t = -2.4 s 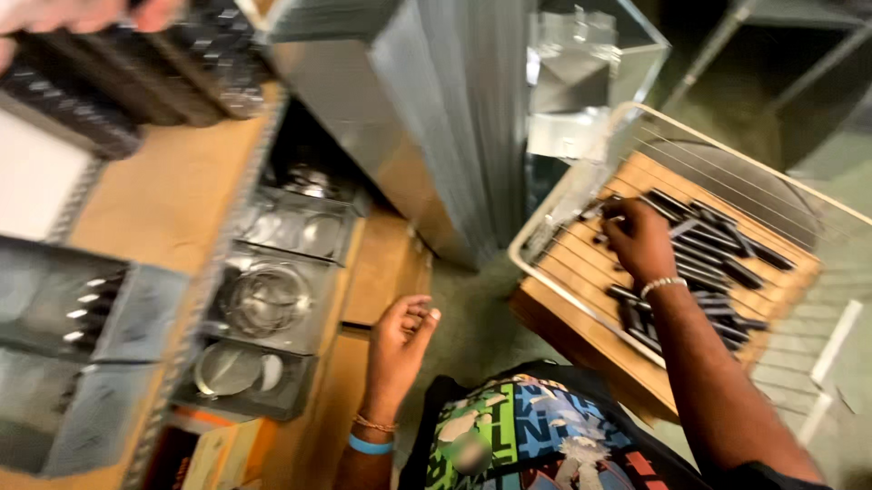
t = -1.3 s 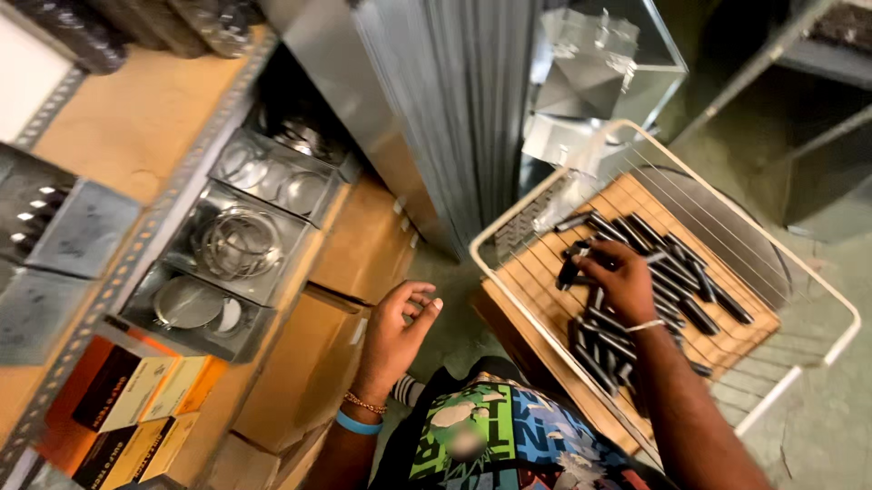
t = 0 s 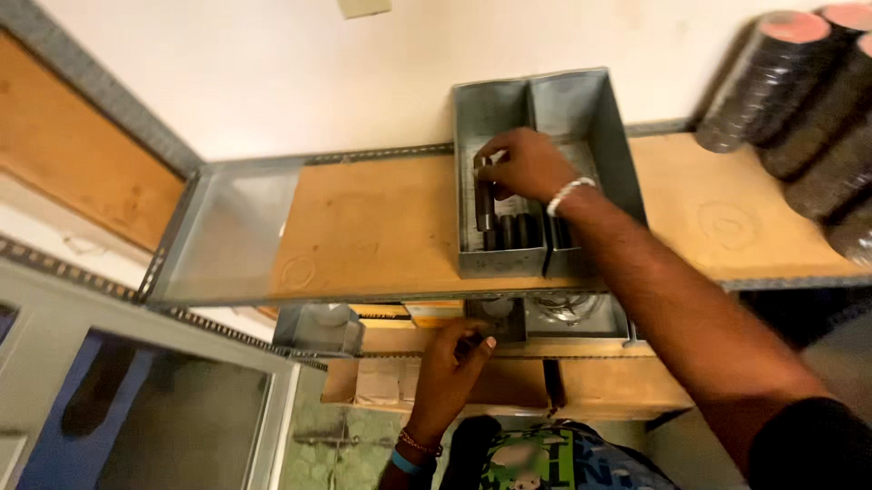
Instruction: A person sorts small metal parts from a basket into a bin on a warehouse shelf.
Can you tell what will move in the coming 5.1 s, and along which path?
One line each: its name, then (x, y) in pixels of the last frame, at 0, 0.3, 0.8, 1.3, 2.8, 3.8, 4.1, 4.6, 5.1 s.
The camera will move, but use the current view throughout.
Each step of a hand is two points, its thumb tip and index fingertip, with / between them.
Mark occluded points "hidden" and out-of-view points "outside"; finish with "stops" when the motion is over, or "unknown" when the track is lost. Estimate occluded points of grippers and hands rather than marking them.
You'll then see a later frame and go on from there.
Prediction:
black metal pipe nipple: (484, 195) (468, 222) (486, 233) stops
black metal pipe nipple: hidden hidden hidden hidden outside (577, 208) (564, 228) (581, 221) (581, 221)
left hand: (491, 339)/(490, 328) (482, 343)/(479, 331) (495, 363)/(497, 349) outside/(666, 479) outside (534, 355)/(533, 343) (529, 342)/(527, 333) (545, 356)/(548, 346) (661, 464)/(669, 447)
right hand: (477, 174)/(477, 170) (470, 198)/(478, 198) (527, 213)/(502, 194) outside outside (569, 189)/(572, 185) (554, 205)/(558, 195) (631, 216)/(623, 188) outside

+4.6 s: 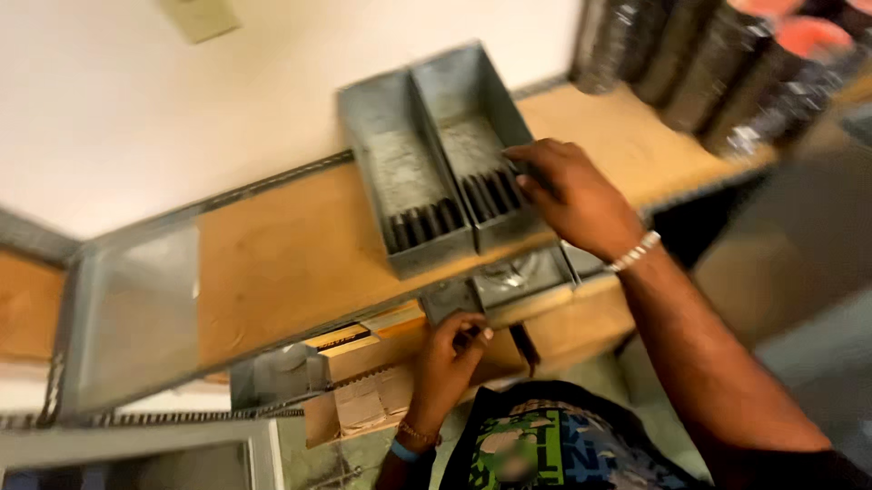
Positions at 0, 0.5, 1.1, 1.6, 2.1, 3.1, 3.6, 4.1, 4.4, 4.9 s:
black metal pipe nipple: hidden hidden hidden outside outside (498, 161) hidden hidden hidden hidden
left hand: (488, 334)/(489, 323) (614, 393)/(617, 375) outside outside outside/(687, 430) (480, 319)/(474, 305) (485, 302)/(478, 293) (576, 357)/(574, 340) (688, 438)/(685, 419) outside
right hand: (521, 181)/(506, 156) outside outside outside outside (494, 170)/(492, 160) (505, 161)/(496, 143) (821, 303)/(809, 282) outside outside

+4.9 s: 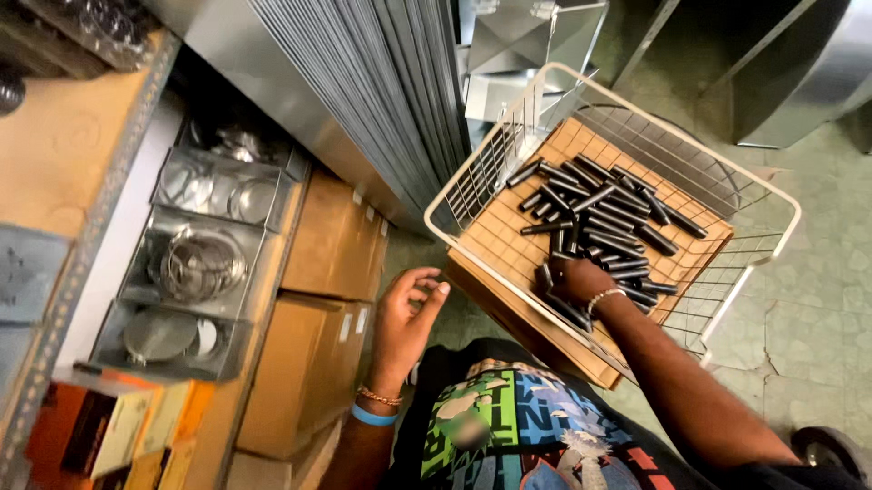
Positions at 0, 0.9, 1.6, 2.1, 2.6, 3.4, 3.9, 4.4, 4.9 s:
black metal pipe nipple: hidden hidden (568, 288) (486, 241) (167, 293) outside outside hidden hidden
left hand: (444, 285)/(437, 274) (393, 288)/(390, 280) (392, 291)/(392, 285) (352, 317)/(350, 305) (110, 413)/(113, 395) (13, 475)/(33, 455) outside/(14, 426) (121, 331)/(143, 315) (358, 270)/(365, 261)
right hand: (552, 289)/(554, 282) (544, 297)/(528, 277) (568, 306)/(572, 289) (488, 232)/(492, 211) (162, 274)/(143, 250) outside outside (65, 244)/outside (579, 211)/(562, 195)

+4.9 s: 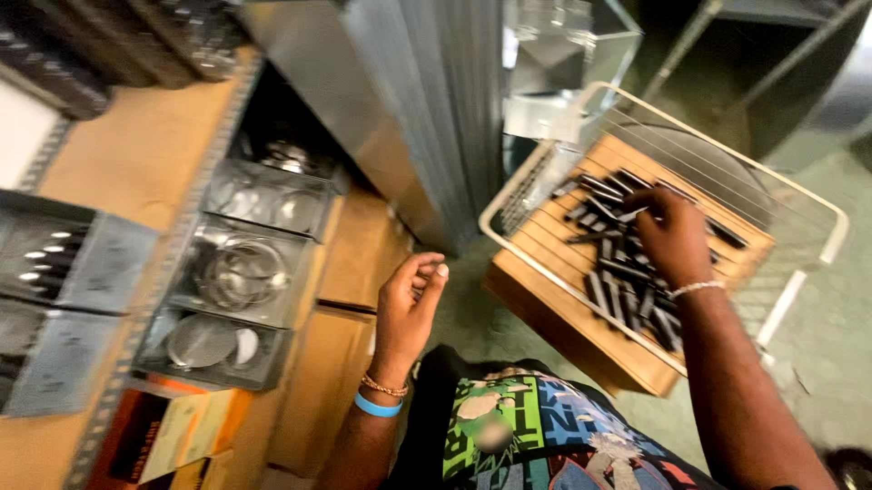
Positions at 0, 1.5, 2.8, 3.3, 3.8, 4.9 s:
black metal pipe nipple: hidden (475, 208) (37, 365) hidden hidden hidden
left hand: (441, 269)/(443, 262) (369, 318)/(371, 310) (159, 410)/(167, 398) (200, 402)/(207, 388) (347, 302)/(352, 293) (520, 309)/(497, 293)
right hand: (643, 217)/(624, 203) (481, 197)/(485, 169) outside/(11, 352) outside (390, 204)/(375, 183) (605, 249)/(613, 236)

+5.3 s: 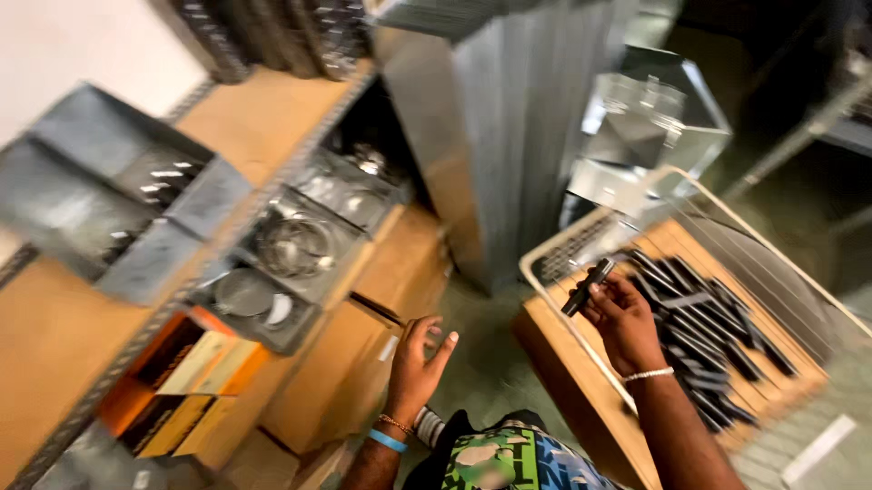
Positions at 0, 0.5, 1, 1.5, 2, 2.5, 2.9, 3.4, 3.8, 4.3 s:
black metal pipe nipple: (587, 287) (360, 211) (169, 146) (226, 181) (210, 156) stops
black metal pipe nipple: hidden hidden hidden hidden hidden hidden hidden hidden (630, 329) (516, 255)
left hand: (452, 337)/(443, 323) (355, 343)/(342, 338) (282, 307)/(282, 299) (279, 299)/(287, 305) (284, 278)/(287, 278) (368, 285)/(363, 272) (426, 302)/(422, 291) (500, 318)/(492, 310) (482, 319)/(474, 311) (417, 309)/(410, 289)
right hand: (594, 291)/(598, 278) (352, 212)/(348, 169) (170, 156)/(135, 131) (210, 162)/(214, 164) (256, 116)/(236, 104) (545, 224)/(547, 205) (660, 305)/(672, 301) (624, 331)/(633, 339) (624, 331)/(630, 340) (538, 277)/(524, 259)

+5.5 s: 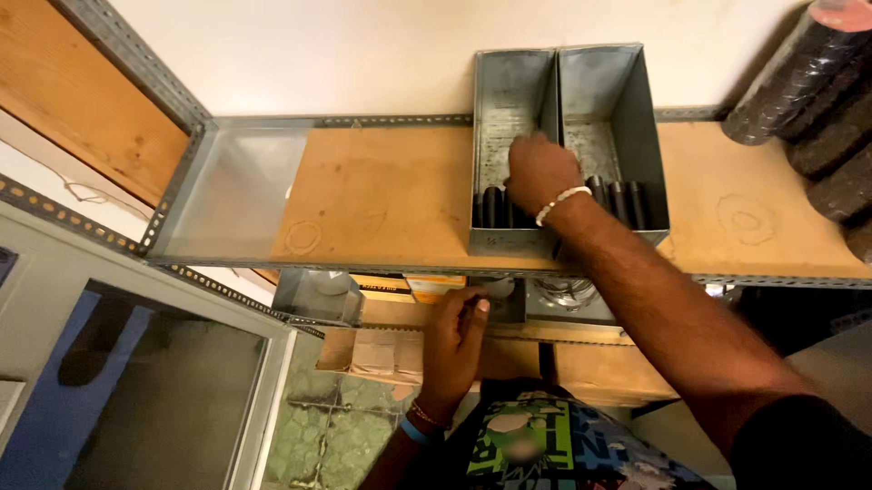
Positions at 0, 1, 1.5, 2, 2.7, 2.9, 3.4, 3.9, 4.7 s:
black metal pipe nipple: hidden hidden hidden outside outside outside (602, 241) (498, 186) hidden
left hand: (482, 304)/(486, 292) (616, 457)/(627, 448) outside outside outside outside/(605, 474) (500, 369)/(504, 343) (466, 318)/(468, 297) (512, 340)/(513, 317)
right hand: (517, 179)/(525, 161) outside outside outside outside outside (611, 215)/(628, 187) (498, 163)/(498, 163) (659, 247)/(653, 218)

